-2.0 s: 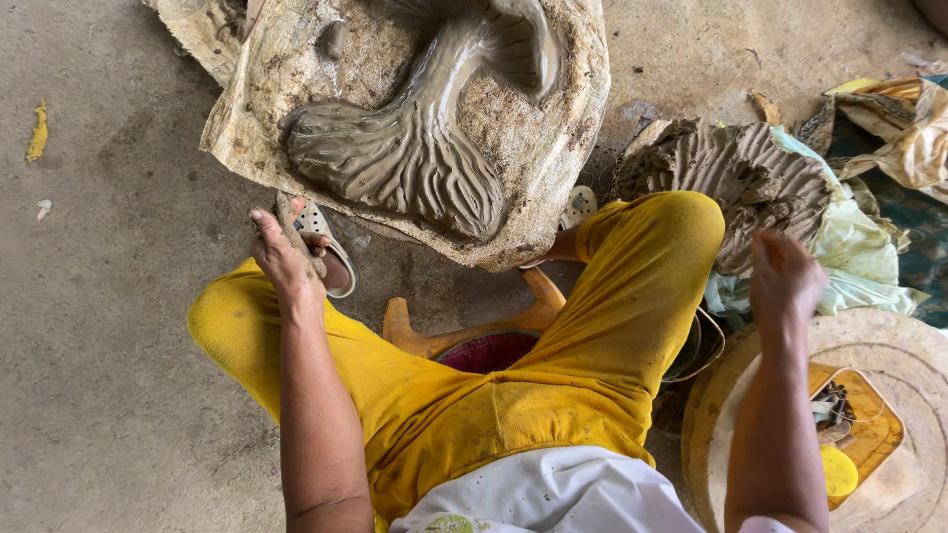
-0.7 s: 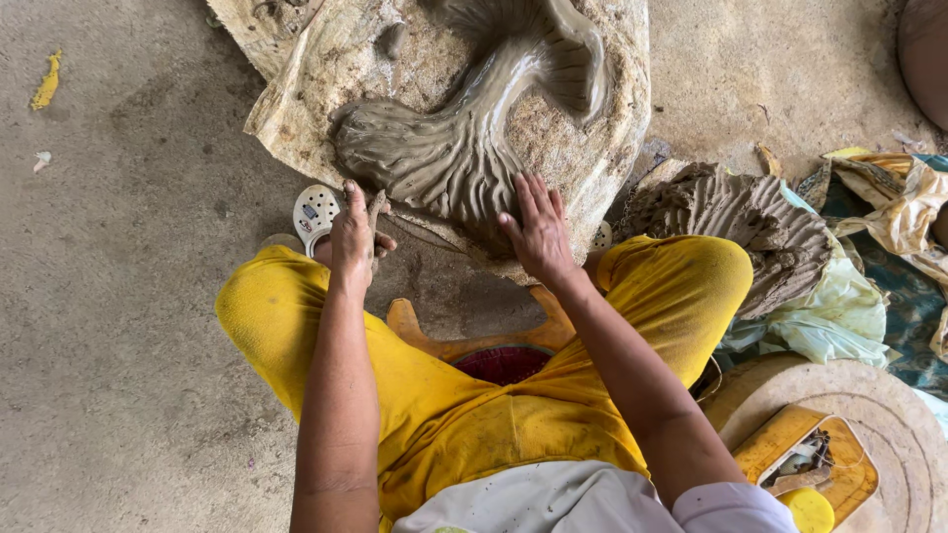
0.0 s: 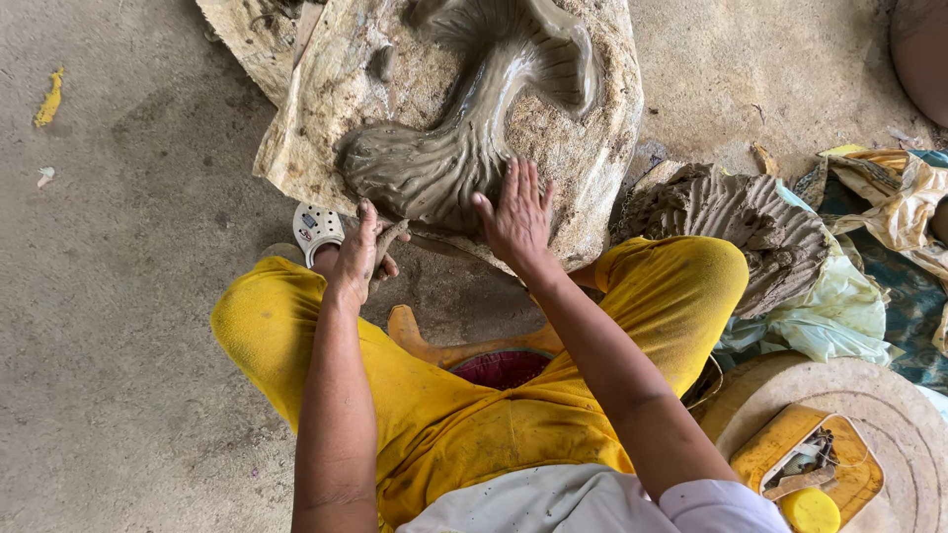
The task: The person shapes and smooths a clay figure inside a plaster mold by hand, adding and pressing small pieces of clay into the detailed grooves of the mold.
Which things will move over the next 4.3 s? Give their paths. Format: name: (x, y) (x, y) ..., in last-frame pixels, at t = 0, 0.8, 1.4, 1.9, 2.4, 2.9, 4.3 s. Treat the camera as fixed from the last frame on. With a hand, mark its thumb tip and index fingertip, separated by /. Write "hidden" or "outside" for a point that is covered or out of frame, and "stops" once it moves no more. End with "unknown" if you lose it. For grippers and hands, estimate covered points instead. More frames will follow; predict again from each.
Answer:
small piece of gray clay: (387, 244) (404, 263) (406, 255) (408, 258) (408, 252) (400, 248) (399, 248)
left hand: (364, 202)/(401, 228) (392, 220)/(431, 258) (391, 217)/(432, 250) (392, 221)/(431, 241) (391, 215)/(429, 236) (382, 212)/(424, 230) (384, 212)/(423, 228)
right hand: (477, 194)/(518, 157) (529, 253)/(571, 209) (476, 198)/(510, 147) (518, 252)/(566, 209) (520, 220)/(574, 190) (472, 208)/(508, 157) (505, 287)/(520, 223)

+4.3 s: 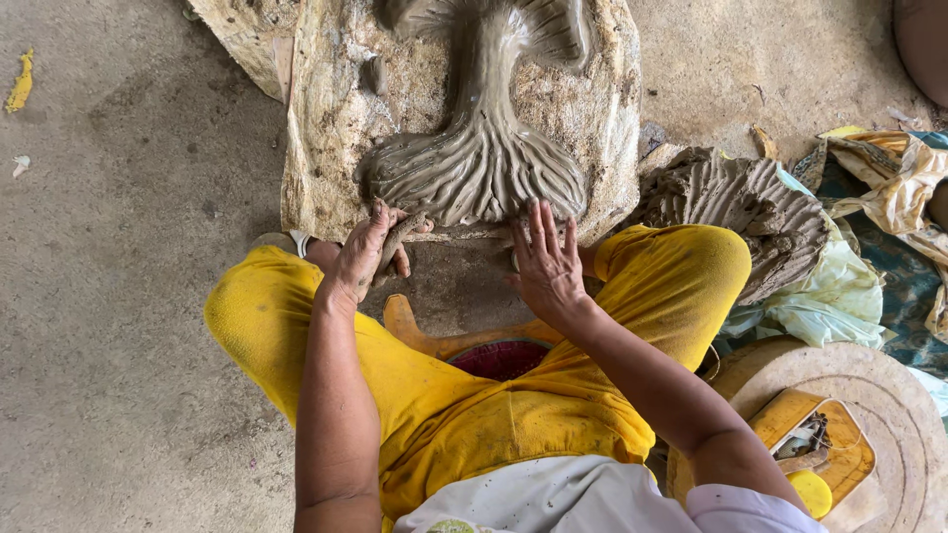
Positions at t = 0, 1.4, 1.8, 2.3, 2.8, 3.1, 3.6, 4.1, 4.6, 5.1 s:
sack-covered mold with mushroom-shaped clay figure: (465, 104) (465, 104) (465, 104) (465, 104) (474, 92) (474, 97) (478, 96) (471, 100) (464, 96) (481, 77)
small piece of gray clay: (394, 241) (390, 239) (391, 236) (313, 234) (339, 231) (338, 226) (316, 232) (318, 225) (323, 222) (308, 163)
left hand: (377, 205)/(418, 219) (372, 204)/(417, 223) (372, 199)/(419, 219) (266, 194)/(286, 185) (287, 186)/(333, 194) (297, 184)/(341, 197) (283, 214)/(324, 213) (282, 210)/(324, 204) (291, 207)/(327, 204) (273, 142)/(312, 142)
right hand: (504, 278)/(518, 213) (501, 229)/(526, 178) (498, 243)/(491, 220) (557, 225)/(546, 224) (547, 237)/(565, 205) (518, 224)/(563, 190) (548, 191)/(572, 168) (593, 126)/(595, 115) (538, 168)/(586, 144) (458, 154)/(498, 112)

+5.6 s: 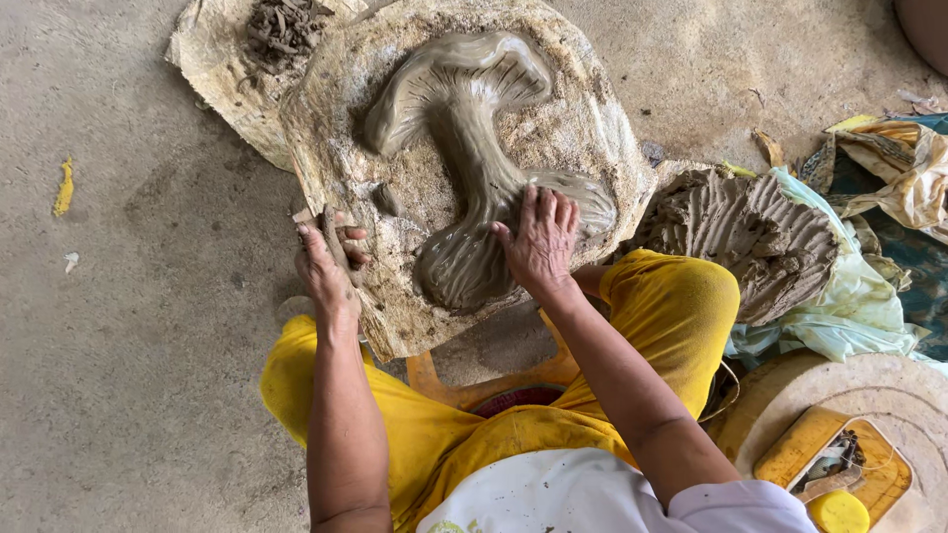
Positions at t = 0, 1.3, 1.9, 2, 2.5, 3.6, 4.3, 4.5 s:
left hand: (299, 227)/(338, 215) (327, 229)/(341, 247) (323, 229)/(336, 255) (319, 229)/(336, 260) (326, 227)/(334, 262) stops
right hand: (495, 223)/(536, 182) (496, 234)/(494, 184) (475, 220)/(465, 160) (462, 246)/(454, 189) (423, 283)/(421, 226) (468, 267)/(498, 209) (449, 299)/(466, 241) (440, 320)/(444, 264)

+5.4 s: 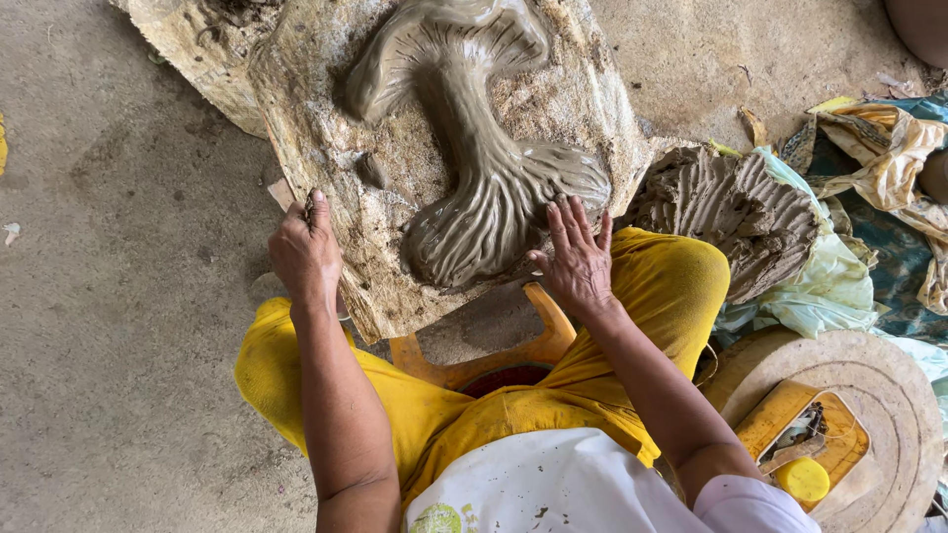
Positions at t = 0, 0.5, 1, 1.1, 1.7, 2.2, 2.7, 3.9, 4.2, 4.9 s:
sack-covered mold with mushroom-shaped clay figure: (452, 148) (449, 146) (451, 144) (450, 143) (459, 145) (478, 156) stops
small piece of gray clay: (310, 215) (307, 211) (310, 211) (312, 211) (322, 208) (450, 306) (496, 322) (447, 312) (502, 371) (550, 436)
left hand: (313, 189)/(317, 215) (313, 191)/(323, 226) (316, 190)/(323, 225) (318, 190)/(327, 228) (334, 192)/(328, 218) (418, 289)/(438, 267) (502, 334)/(495, 294) (454, 322)/(447, 295) (496, 375)/(504, 352) (558, 439)/(555, 406)
right hand: (527, 249)/(551, 201) (530, 227)/(554, 186) (538, 211)/(583, 175) (515, 209)/(560, 166) (586, 194)/(608, 168) (491, 331)/(474, 300) (519, 321)/(503, 314) (580, 328)/(568, 323) (861, 399)/(879, 399) (614, 430)/(606, 398)

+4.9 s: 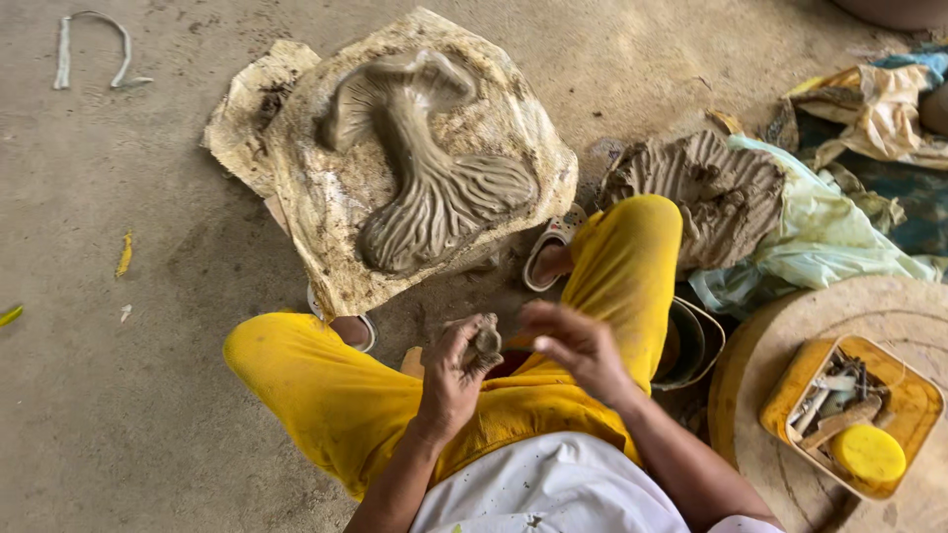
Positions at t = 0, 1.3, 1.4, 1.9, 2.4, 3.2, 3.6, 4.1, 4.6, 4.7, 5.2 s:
small piece of gray clay: (484, 346) (482, 347) (481, 353) (462, 325) (470, 314) (456, 330) (447, 323) (459, 332) (461, 336) stops
left hand: (496, 354)/(481, 315) (491, 375)/(478, 322) (489, 373)/(473, 319) (474, 327)/(465, 298) (467, 329)/(460, 300) (470, 334)/(463, 318) (442, 327)/(440, 313) (454, 324)/(439, 286) (465, 341)/(431, 284) (462, 339)/(429, 287) (457, 335)/(418, 286)
right hand: (544, 339)/(533, 312) (507, 351)/(495, 328) (506, 348)/(494, 329) (481, 342)/(476, 306) (485, 324)/(479, 299) (480, 345)/(476, 322) (512, 307)/(507, 307) (473, 347)/(467, 311) (474, 357)/(469, 317) (475, 357)/(473, 317) (478, 360)/(475, 323)

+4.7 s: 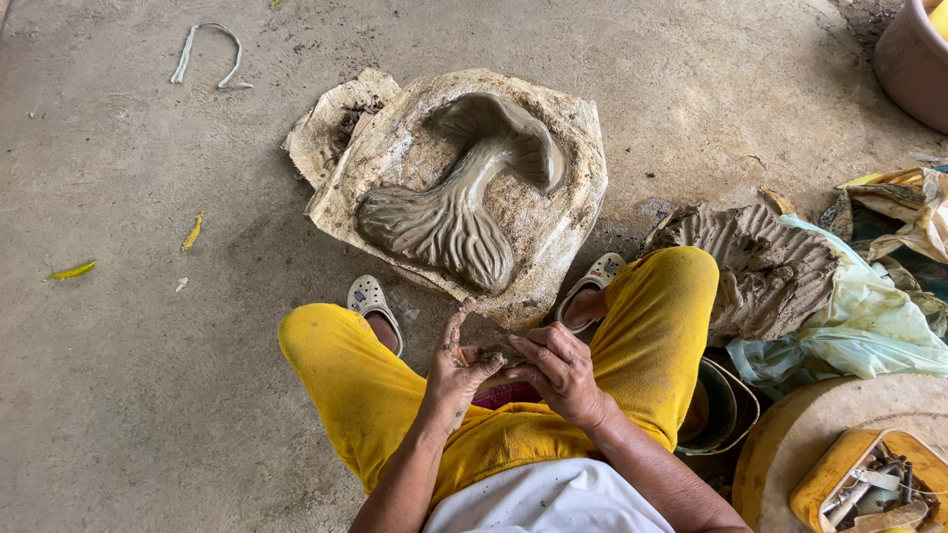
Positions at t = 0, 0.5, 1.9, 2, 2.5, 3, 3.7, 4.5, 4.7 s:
small piece of gray clay: (496, 357) (494, 361) (494, 376) (491, 372) (489, 372) (494, 372) (494, 372) (513, 366) (506, 376)
left hand: (499, 359)/(471, 307) (492, 355)/(460, 304) (505, 382)/(465, 307) (509, 381)/(464, 310) (498, 372)/(453, 313) (498, 372)/(464, 313) (507, 376)/(463, 314) (501, 388)/(454, 315) (504, 384)/(464, 321)
right hand: (510, 378)/(513, 337) (512, 381)/(515, 344) (508, 392)/(504, 355) (507, 393)/(502, 357) (503, 407)/(506, 338) (511, 386)/(507, 351) (510, 387)/(505, 354) (521, 388)/(519, 351) (520, 394)/(516, 355)

